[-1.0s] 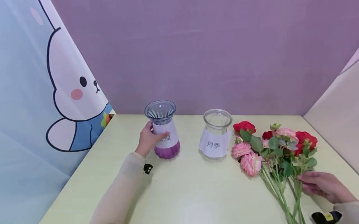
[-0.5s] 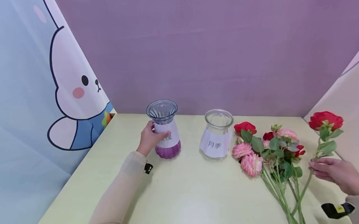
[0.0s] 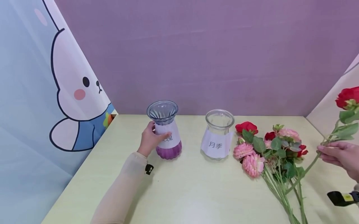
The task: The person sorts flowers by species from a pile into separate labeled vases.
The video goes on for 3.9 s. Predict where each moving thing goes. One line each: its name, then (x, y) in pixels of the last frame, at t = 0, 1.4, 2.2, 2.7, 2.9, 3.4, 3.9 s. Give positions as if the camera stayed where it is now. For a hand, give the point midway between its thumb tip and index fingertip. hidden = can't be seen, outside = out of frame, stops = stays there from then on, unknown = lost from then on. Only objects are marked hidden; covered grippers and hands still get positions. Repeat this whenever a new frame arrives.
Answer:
red rose with leafy stem: (338, 131) (295, 156) (263, 153) (273, 134) (272, 122) (258, 102) (235, 89)
right hand: (320, 148) (253, 148) (225, 142) (232, 122) (230, 114) (211, 102) (192, 100)

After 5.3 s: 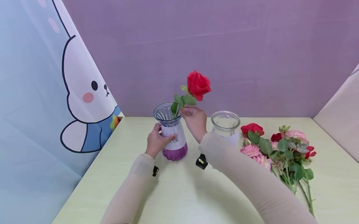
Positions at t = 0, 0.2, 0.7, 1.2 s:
right hand: (179, 110) (183, 112) (191, 149) (229, 168)

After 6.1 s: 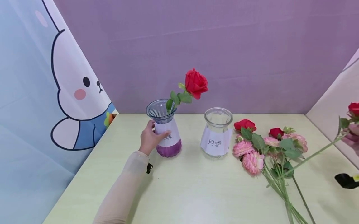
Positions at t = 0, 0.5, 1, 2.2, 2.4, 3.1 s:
red rose with leafy stem: hidden (312, 141) (290, 141) (268, 112) (266, 104) hidden

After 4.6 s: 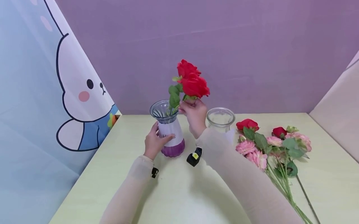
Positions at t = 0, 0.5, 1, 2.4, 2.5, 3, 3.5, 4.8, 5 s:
pink China rose sprig: (259, 159) (259, 159) (259, 159) (259, 159) (259, 159) (259, 159) (259, 159) (265, 156) (266, 156)
left hand: (165, 128) (165, 128) (165, 128) (205, 130) (206, 127) (211, 120) (217, 124) unknown
right hand: (181, 101) (182, 120) (218, 159) (288, 170) (284, 172) (273, 174) (270, 177) unknown

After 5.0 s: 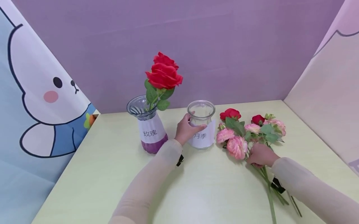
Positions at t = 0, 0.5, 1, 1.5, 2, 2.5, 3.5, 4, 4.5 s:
pink China rose sprig: (241, 147) (249, 140) (254, 132) (266, 125) (275, 123) (283, 116) (254, 94) (240, 95) (232, 96)
right hand: (251, 164) (249, 157) (248, 147) (254, 133) (258, 123) (266, 111) (235, 97) (221, 99) (218, 101)

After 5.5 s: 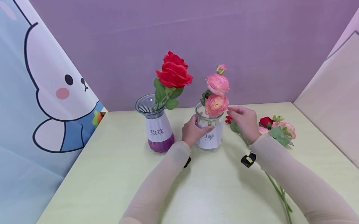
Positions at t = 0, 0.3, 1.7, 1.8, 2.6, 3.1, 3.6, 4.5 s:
pink China rose sprig: (277, 136) (277, 136) (270, 142) (270, 142) (267, 133) (276, 127) (290, 132) (304, 105)
right hand: (228, 110) (248, 117) (271, 163) (270, 163) (265, 152) (267, 140) (277, 131) (279, 106)

